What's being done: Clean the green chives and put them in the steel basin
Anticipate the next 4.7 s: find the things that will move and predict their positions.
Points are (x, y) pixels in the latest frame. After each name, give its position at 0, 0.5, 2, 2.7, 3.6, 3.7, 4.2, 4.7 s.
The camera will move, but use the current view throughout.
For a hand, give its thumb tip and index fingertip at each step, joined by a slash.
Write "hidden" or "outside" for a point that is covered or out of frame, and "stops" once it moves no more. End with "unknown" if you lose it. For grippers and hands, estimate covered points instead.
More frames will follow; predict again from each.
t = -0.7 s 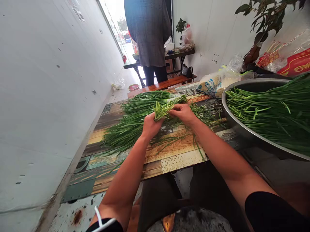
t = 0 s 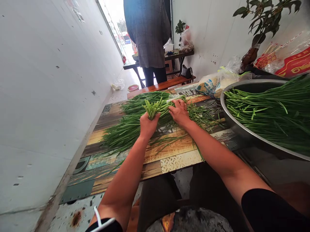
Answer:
right hand: (170, 112)/(167, 110) (169, 111)/(168, 111) (164, 111)/(166, 112) (173, 112)/(171, 112) (163, 112)/(166, 113) (169, 106)/(172, 108) (172, 110)/(170, 110) (172, 105)/(173, 107)

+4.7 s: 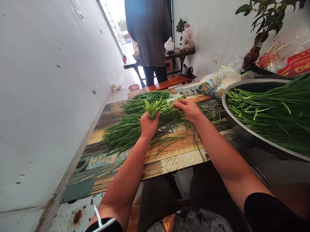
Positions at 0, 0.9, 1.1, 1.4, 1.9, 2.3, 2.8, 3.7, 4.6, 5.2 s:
bunch of green chives: (152, 112) (157, 113) (156, 113) (158, 113) (158, 114) (154, 112) (152, 112) (155, 113) (155, 113) (152, 112)
left hand: (159, 113)/(157, 115) (164, 117)/(162, 120) (164, 117)/(162, 119) (165, 118)/(164, 119) (164, 118)/(163, 119) (163, 115)/(160, 116) (161, 113)/(158, 114) (164, 116)/(162, 115) (162, 116)/(160, 117) (160, 113)/(159, 114)
right hand: (173, 104)/(174, 106) (175, 104)/(175, 107) (172, 110)/(168, 105) (168, 118)/(171, 121) (169, 108)/(172, 110) (178, 101)/(184, 108) (175, 109)/(173, 109) (163, 111)/(167, 111) (174, 101)/(179, 107) (173, 108)/(170, 108)

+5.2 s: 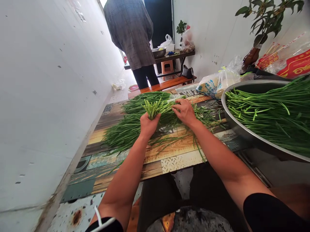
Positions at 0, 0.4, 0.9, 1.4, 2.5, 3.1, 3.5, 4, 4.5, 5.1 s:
left hand: (160, 114)/(159, 115) (161, 115)/(159, 117) (161, 115)/(160, 114) (162, 116)/(161, 116) (163, 117)/(161, 118) (163, 117)/(160, 117) (163, 117)/(161, 117) (162, 115)/(159, 114) (165, 118)/(163, 116) (164, 117)/(161, 117)
right hand: (173, 108)/(170, 108) (172, 109)/(170, 109) (169, 110)/(170, 112) (164, 112)/(166, 112) (173, 110)/(169, 104) (172, 102)/(172, 108) (166, 113)/(166, 114) (170, 119)/(173, 121) (166, 114)/(171, 118) (171, 110)/(171, 108)

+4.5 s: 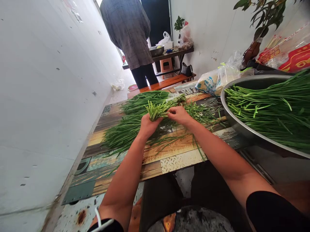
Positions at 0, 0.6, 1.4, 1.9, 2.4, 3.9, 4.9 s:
bunch of green chives: (154, 114) (152, 113) (153, 113) (150, 113) (149, 112) (145, 111) (150, 112)
left hand: (164, 118)/(161, 116) (162, 117)/(160, 117) (163, 117)/(159, 116) (161, 115)/(158, 113) (159, 114)/(157, 113) (157, 113)/(154, 113) (159, 115)/(157, 115)
right hand: (164, 114)/(169, 118) (169, 109)/(169, 107) (171, 100)/(176, 107) (167, 110)/(165, 111) (167, 110)/(166, 111) (173, 103)/(175, 109) (165, 112)/(163, 112)

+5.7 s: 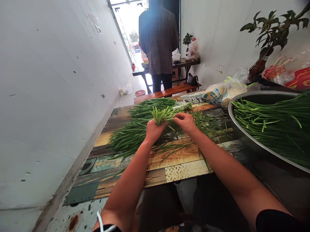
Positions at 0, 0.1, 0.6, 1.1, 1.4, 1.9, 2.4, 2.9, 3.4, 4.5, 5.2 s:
right hand: (173, 118)/(173, 120) (173, 118)/(173, 119) (173, 119)/(171, 120) (179, 113)/(178, 114) (175, 116)/(175, 116) (172, 117)/(175, 119) (173, 122)/(174, 124) (170, 122)/(169, 121) (183, 116)/(183, 118) (171, 123)/(172, 124) (180, 111)/(182, 116)

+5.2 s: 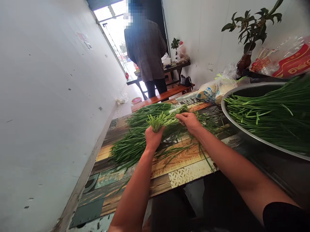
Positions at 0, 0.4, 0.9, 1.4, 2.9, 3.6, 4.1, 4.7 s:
right hand: (175, 114)/(179, 119) (180, 113)/(181, 116) (168, 127)/(165, 122) (171, 120)/(171, 124) (173, 119)/(178, 120) (167, 125)/(169, 129) (167, 124)/(172, 127) (180, 111)/(185, 116)

